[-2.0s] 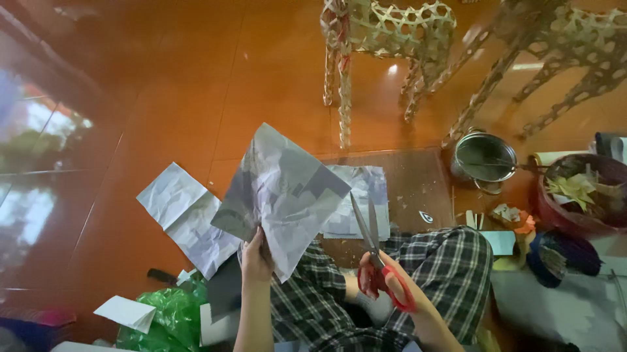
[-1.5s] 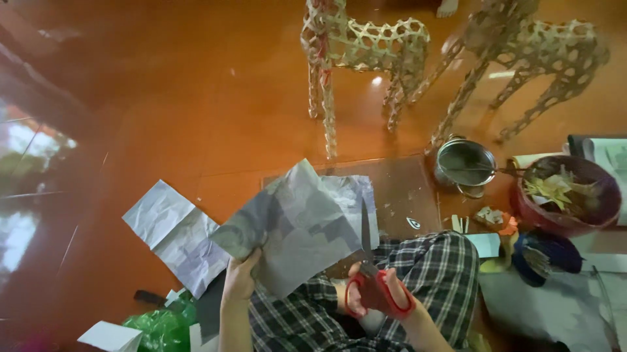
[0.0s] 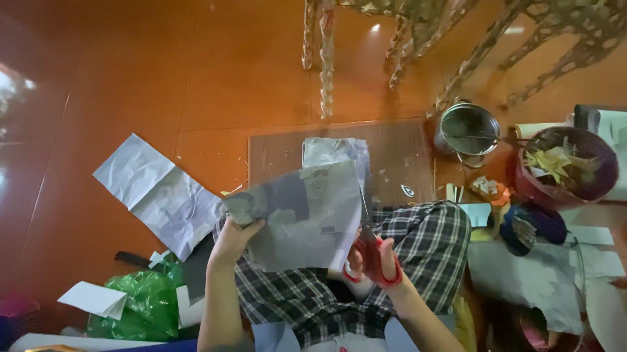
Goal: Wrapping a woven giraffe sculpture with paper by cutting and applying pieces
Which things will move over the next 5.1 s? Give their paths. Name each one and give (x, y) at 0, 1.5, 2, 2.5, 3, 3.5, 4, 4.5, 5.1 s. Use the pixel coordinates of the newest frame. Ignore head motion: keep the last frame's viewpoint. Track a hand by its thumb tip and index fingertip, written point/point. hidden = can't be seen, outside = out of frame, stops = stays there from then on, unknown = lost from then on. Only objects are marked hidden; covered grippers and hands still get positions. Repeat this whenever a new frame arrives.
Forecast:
red-handled scissors: (368, 238) (380, 173) stops
gray patterned paper sheet: (299, 217) (301, 202) (307, 198) (308, 198) (300, 213) (311, 213) (317, 246) (332, 251) (317, 189)
left hand: (268, 221)/(258, 197) (268, 210)/(270, 201) (276, 207)/(273, 198) (276, 211)/(272, 200) (271, 216)/(267, 207) (268, 227)/(266, 215) (266, 243)/(271, 240) (270, 275)/(285, 247) (306, 204)/(297, 191)
right hand: (392, 237)/(352, 242) (401, 317)/(416, 312) unknown

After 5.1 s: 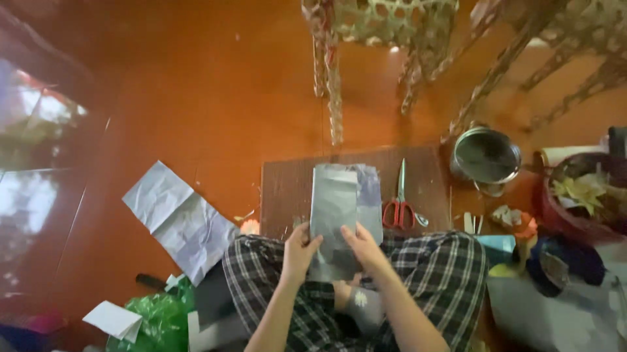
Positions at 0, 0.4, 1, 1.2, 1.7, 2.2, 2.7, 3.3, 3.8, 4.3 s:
red-handled scissors: (400, 198) (400, 198) (402, 196) (395, 206) (372, 284) (377, 307) (369, 292) (365, 282) (362, 275) (382, 237)
gray patterned paper sheet: (334, 221) (342, 232) (370, 245) (357, 238) (331, 218) (345, 244) (352, 237) (348, 230) (338, 225) (290, 207)
small gray paper strip: hidden hidden hidden hidden hidden hidden hidden hidden (397, 251) (349, 221)
left hand: (324, 237)/(314, 223) (341, 255)/(344, 252) (362, 266)/(363, 264) (352, 259)/(352, 259) (323, 244)/(326, 242) (326, 267)/(320, 267) (344, 265)/(340, 265) (347, 253)/(342, 250) (351, 252)/(346, 255) (318, 222)/(319, 227)
right hand: (342, 228)/(337, 224) (355, 213)/(355, 216) (411, 201)/(407, 199) (382, 219)/(398, 203) (377, 299)/(363, 283) (363, 315)/(369, 299) (356, 290)/(353, 278) (353, 276)/(351, 273) (352, 274)/(345, 277) (368, 232)/(377, 230)

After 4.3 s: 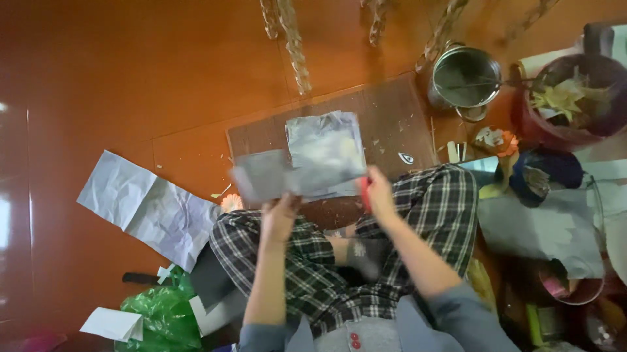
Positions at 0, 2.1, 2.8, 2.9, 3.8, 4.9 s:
red-handled scissors: (364, 186) (402, 127) stops
gray patterned paper sheet: (263, 176) (267, 201) (336, 203) (342, 214) (416, 205) (464, 211)
small gray paper strip: (328, 178) (340, 173) stops
left hand: (296, 185)/(298, 190) (290, 221)/(291, 215) (311, 202)/(312, 200) (308, 199)/(314, 198) (385, 221)/(385, 210) (397, 219)/(398, 227)
right hand: (349, 184)/(358, 180) (447, 143)/(449, 141) (395, 206)/(391, 188) (400, 206)/(397, 194) (436, 342)/(408, 334) (534, 220)/(547, 221)

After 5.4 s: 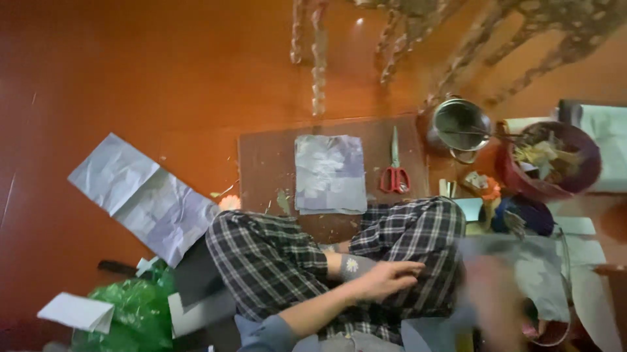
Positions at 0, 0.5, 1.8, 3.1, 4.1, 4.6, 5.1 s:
red-handled scissors: (395, 164) (395, 164) (416, 168) (418, 173) stops
gray patterned paper sheet: (514, 274) (523, 269) (577, 301) stops
small gray paper strip: (331, 195) (331, 195) (311, 183) stops
pair of dark chopsticks: (480, 134) (480, 134) (480, 134) (446, 144) (457, 143) stops
left hand: (414, 281)/(423, 267) (312, 210)/(306, 202) (309, 180)/(297, 179) (305, 185)/(303, 178) (305, 188)/(306, 187) stops
right hand: (474, 270)/(468, 286) (568, 260)/(575, 280) (412, 181)/(411, 170) (447, 169)/(446, 168) (469, 146)/(446, 143) (435, 169)/(424, 176) outside

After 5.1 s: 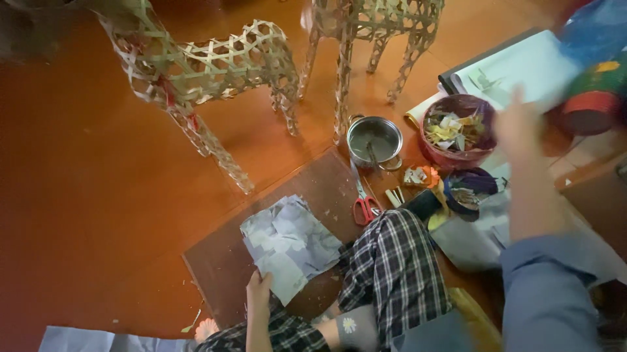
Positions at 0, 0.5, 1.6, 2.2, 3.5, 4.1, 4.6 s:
small gray paper strip: (273, 267) (277, 265) (272, 268) (263, 262) (260, 279) (263, 271) (259, 268)
pair of dark chopsticks: (374, 158) (378, 153) (364, 171) (370, 170) (374, 169) (375, 165) (342, 186)
left hand: (268, 274)/(271, 270) (269, 272)/(257, 269) (265, 282)/(253, 271) (258, 282)/(248, 273) (258, 280)/(255, 272) (270, 276)/(270, 265) (299, 275)/(290, 260)
right hand: (506, 114)/(520, 87) (386, 173)/(386, 163) (373, 186)/(375, 192) (377, 184)/(372, 187) (380, 181)/(374, 186) (380, 180)/(374, 182) (360, 210)/(351, 202)

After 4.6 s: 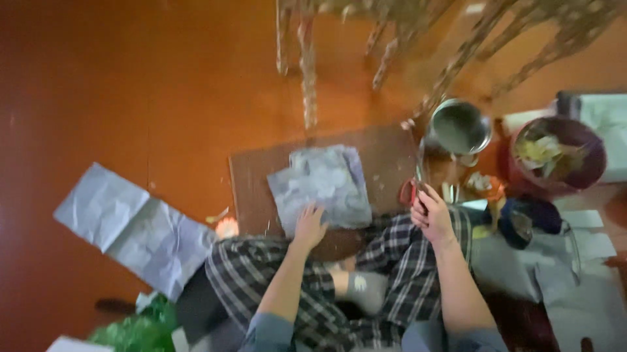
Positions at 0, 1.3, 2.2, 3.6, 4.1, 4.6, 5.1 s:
small gray paper strip: (293, 201) (291, 201) (291, 201) (295, 203) (295, 197) (304, 194) (306, 194)
pair of dark chopsticks: (415, 161) (375, 219) (353, 201) (458, 148) (438, 145) (442, 149) (371, 208)
left hand: (327, 224)/(324, 208) (321, 230)/(326, 209) (320, 231)/(316, 207) (284, 215)/(275, 211) (289, 210)/(285, 212) (299, 207)/(294, 204) (305, 212)/(299, 206)
right hand: (421, 192)/(415, 180) (402, 257)/(394, 234) (367, 228)/(359, 216) (474, 170)/(468, 167) (435, 168)/(428, 167) (436, 171)/(432, 166) (381, 222)/(378, 209)

